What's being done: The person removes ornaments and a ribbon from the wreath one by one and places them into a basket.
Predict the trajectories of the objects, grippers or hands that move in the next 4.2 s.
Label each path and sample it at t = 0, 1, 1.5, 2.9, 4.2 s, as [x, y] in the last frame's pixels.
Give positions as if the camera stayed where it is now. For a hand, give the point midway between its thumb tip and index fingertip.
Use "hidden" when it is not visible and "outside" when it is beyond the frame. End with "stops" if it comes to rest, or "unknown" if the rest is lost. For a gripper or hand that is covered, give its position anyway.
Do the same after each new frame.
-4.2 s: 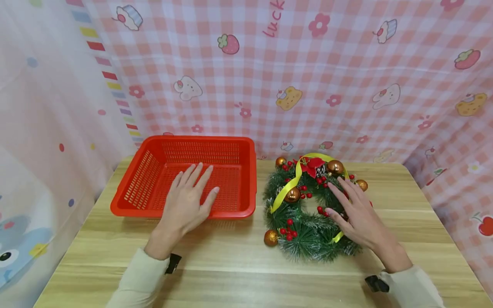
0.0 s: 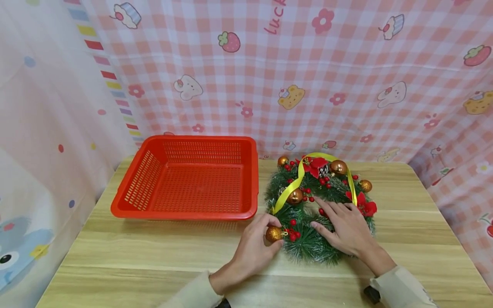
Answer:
glittery gold ball ornament: [273, 234] [273, 248] [276, 245] [269, 232] [206, 181]
left hand: [279, 232] [279, 245] [282, 241] [276, 227] [211, 176]

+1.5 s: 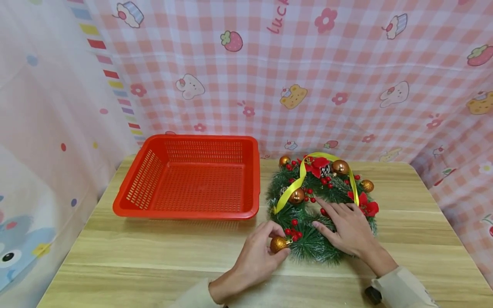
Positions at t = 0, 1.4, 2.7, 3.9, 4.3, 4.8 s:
glittery gold ball ornament: [278, 245] [271, 232] [207, 180] hidden hidden hidden
left hand: [283, 241] [278, 227] [212, 175] [229, 174] [253, 184] [257, 187]
right hand: [311, 208] [312, 209] [311, 208] [311, 208] [312, 208] [327, 198]

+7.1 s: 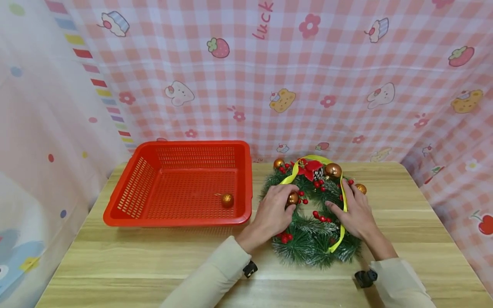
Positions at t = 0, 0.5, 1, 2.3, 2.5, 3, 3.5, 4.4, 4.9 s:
shiny copper ball ornament: [293, 198] [299, 199] [305, 201] [286, 192] [285, 192] [285, 192] [284, 191] [284, 199] [284, 199]
left hand: [294, 195] [299, 197] [305, 198] [288, 187] [287, 187] [288, 191] [288, 186] [287, 199] [289, 196]

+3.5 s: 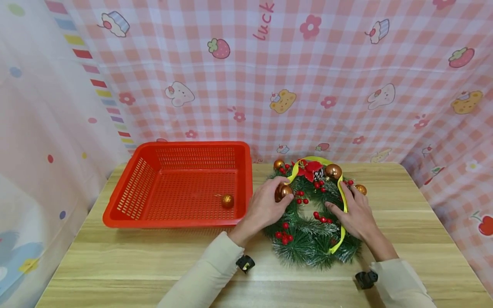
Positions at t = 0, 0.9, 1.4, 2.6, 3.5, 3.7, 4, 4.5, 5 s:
shiny copper ball ornament: [284, 192] [284, 200] [284, 200] [297, 198] [235, 182] [230, 182] [219, 182] [211, 184] [214, 205]
left hand: [288, 187] [288, 200] [289, 197] [299, 197] [239, 181] [233, 181] [223, 181] [216, 182] [215, 184]

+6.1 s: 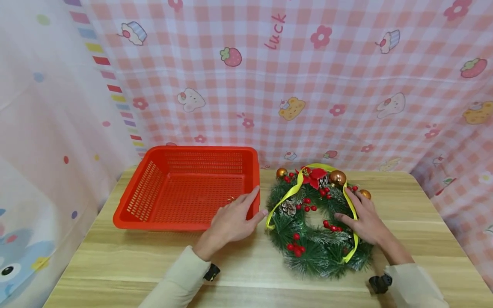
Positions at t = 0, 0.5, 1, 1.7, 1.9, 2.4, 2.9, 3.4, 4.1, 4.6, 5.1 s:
matte gold ball ornament: [282, 174] [279, 175] [279, 175] [279, 175] [276, 177] [273, 183] [273, 182] [268, 187] [264, 204] [263, 201] [264, 205]
right hand: [335, 198] [326, 198] [304, 221] [305, 228] [308, 229] [325, 219] [343, 206] [340, 202] [342, 195] [344, 205] [347, 205]

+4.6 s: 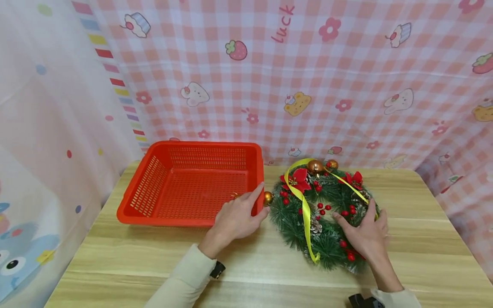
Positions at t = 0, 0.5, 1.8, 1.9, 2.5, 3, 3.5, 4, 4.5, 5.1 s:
matte gold ball ornament: [267, 198] [268, 202] [282, 230] [282, 230] [284, 235] stops
left hand: [265, 193] [265, 193] [265, 192] [265, 192] [264, 192] [290, 215] [292, 221] [287, 222] stops
right hand: [348, 203] [351, 203] [358, 188] [357, 188] [350, 185] stops

